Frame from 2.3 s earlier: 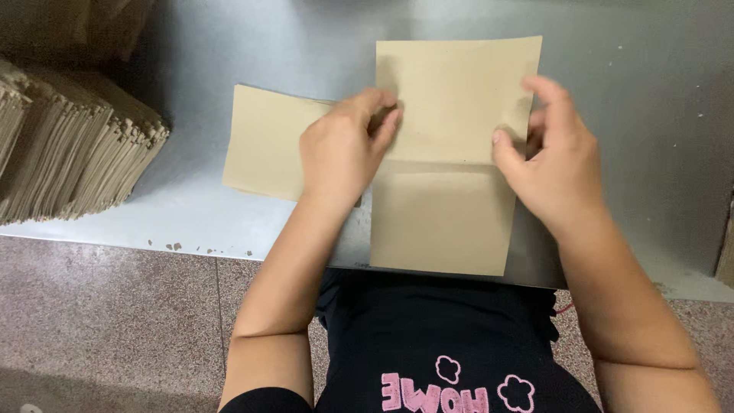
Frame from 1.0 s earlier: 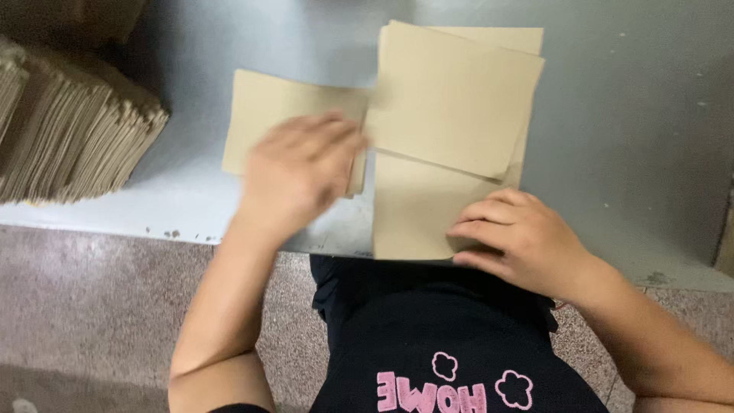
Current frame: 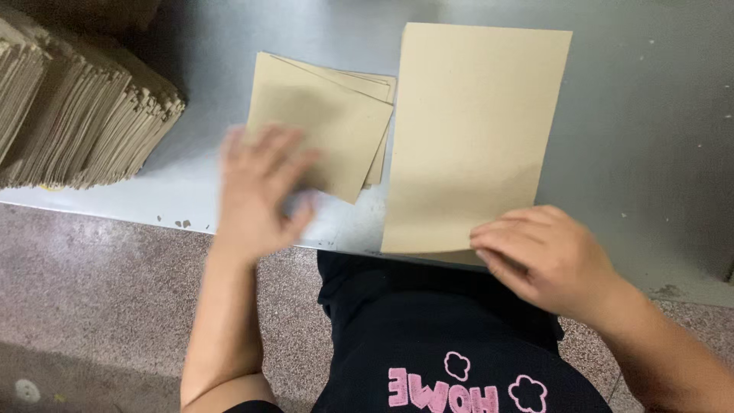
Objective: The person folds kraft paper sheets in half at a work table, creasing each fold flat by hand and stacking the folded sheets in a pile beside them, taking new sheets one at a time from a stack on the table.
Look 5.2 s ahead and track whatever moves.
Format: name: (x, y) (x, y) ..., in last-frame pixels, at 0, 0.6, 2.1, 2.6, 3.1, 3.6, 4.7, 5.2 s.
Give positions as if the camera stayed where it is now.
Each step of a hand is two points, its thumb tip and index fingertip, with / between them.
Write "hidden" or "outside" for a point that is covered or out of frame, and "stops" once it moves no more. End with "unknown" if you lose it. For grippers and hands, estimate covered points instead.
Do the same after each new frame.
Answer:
kraft paper sheet: (473, 140) (485, 110) (477, 82) (319, 127) (313, 118) stops
kraft paper sheet: hidden (470, 201) (470, 201) (470, 201) (474, 143) (488, 110) (478, 93) (473, 93)
left hand: (320, 205)/(325, 161) (417, 140)/(397, 74) (444, 151)/(475, 117) (292, 176)/(306, 165) (407, 237)/(424, 214) (421, 139)/(402, 121) (406, 153)/(387, 92) (420, 158)/(439, 134)
right hand: (480, 255)/(477, 245) (530, 145)/(595, 80) (457, 268)/(456, 240) (461, 267)/(453, 238) (472, 263)/(458, 238) (535, 150)/(557, 125) (511, 191)/(520, 166) (523, 107)/(544, 62)

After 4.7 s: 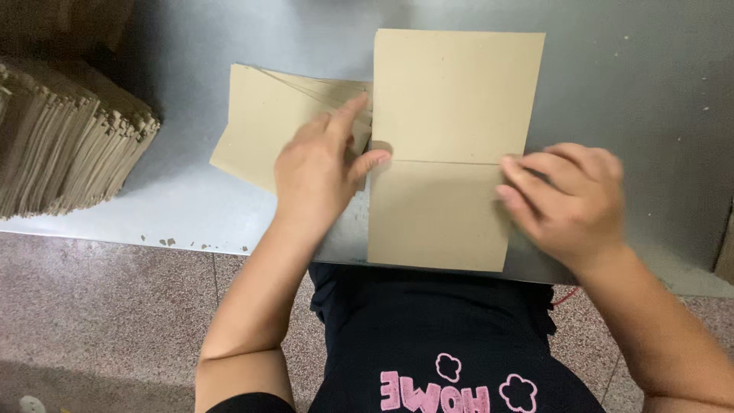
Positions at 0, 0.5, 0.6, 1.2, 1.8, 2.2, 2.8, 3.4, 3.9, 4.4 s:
kraft paper sheet: (454, 98) (448, 93) (446, 93) (448, 96) (347, 92) (280, 136) stops
kraft paper sheet: (438, 213) (438, 213) (438, 213) (427, 205) (438, 161) (446, 146) (432, 140) (447, 147) (444, 150) (448, 158)
stack of unfolded kraft sheets: (445, 178) (445, 178) (445, 178) (445, 178) (445, 178) (448, 156) stops
left hand: (389, 158)/(366, 98) (404, 161)/(422, 137) (407, 161)/(424, 136) (407, 164)/(417, 125) (289, 129)/(309, 125) (356, 256)/(359, 221) (399, 271)/(401, 263) (404, 269)/(404, 253) (391, 251)/(417, 225) (371, 189)/(395, 152)
right hand: (497, 190)/(504, 165) (504, 106)/(521, 60) (494, 97)/(511, 50) (473, 239)/(484, 209) (487, 224)/(470, 211) (502, 213)/(485, 207) (457, 271)/(452, 242) (469, 270)/(455, 238) (480, 261)/(459, 239) (500, 195)/(498, 174)

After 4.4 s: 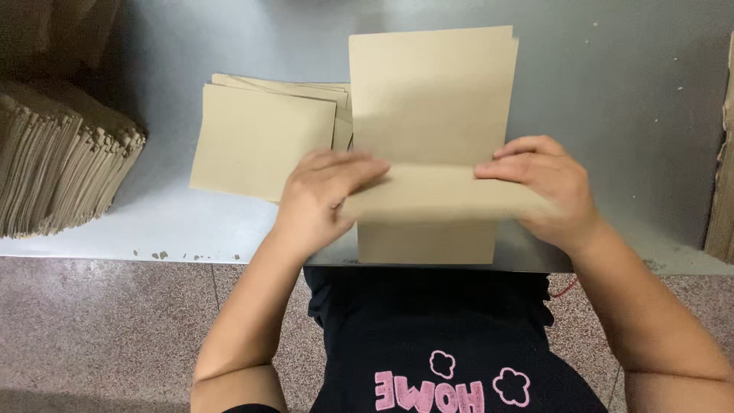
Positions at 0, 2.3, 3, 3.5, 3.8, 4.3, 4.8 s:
kraft paper sheet: (434, 155) (267, 141) stops
kraft paper sheet: (427, 241) (427, 241) (433, 142) (431, 138) (431, 138) (430, 105) (430, 101)
left hand: (360, 191)/(380, 152) (385, 272)/(386, 251) (391, 267)/(394, 253) (389, 261)/(395, 249) (402, 246)/(407, 231) (374, 172)/(320, 104) (380, 126)/(372, 102)
right hand: (489, 189)/(485, 167) (409, 61)/(408, 42) (446, 273)/(438, 237) (451, 268)/(439, 233) (464, 253)/(441, 229) (497, 175)/(499, 131) (488, 135)/(524, 78)

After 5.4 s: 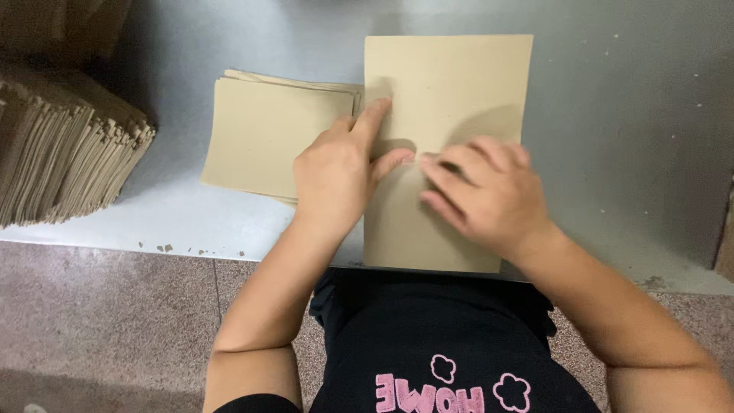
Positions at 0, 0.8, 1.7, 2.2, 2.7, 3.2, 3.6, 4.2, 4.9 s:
kraft paper sheet: (446, 101) (441, 93) (281, 137) stops
kraft paper sheet: (427, 220) (427, 220) (427, 220) (438, 153) (438, 155) (437, 149) (438, 150) (438, 150) (444, 108)
left hand: (409, 157)/(381, 100) (405, 169)/(429, 133) (409, 284)/(409, 257) (407, 264)/(397, 239) (398, 273)/(399, 236) (396, 276)/(400, 259) (388, 257)/(393, 250) (379, 233)/(412, 197) (395, 117)/(379, 75)
right hand: (427, 195)/(428, 164) (454, 273)/(445, 244) (447, 279)/(436, 235) (457, 278)/(440, 237) (456, 280)/(436, 234) (460, 269)/(442, 234) (463, 279)/(443, 231) (473, 253)/(446, 236) (497, 136)/(534, 82)

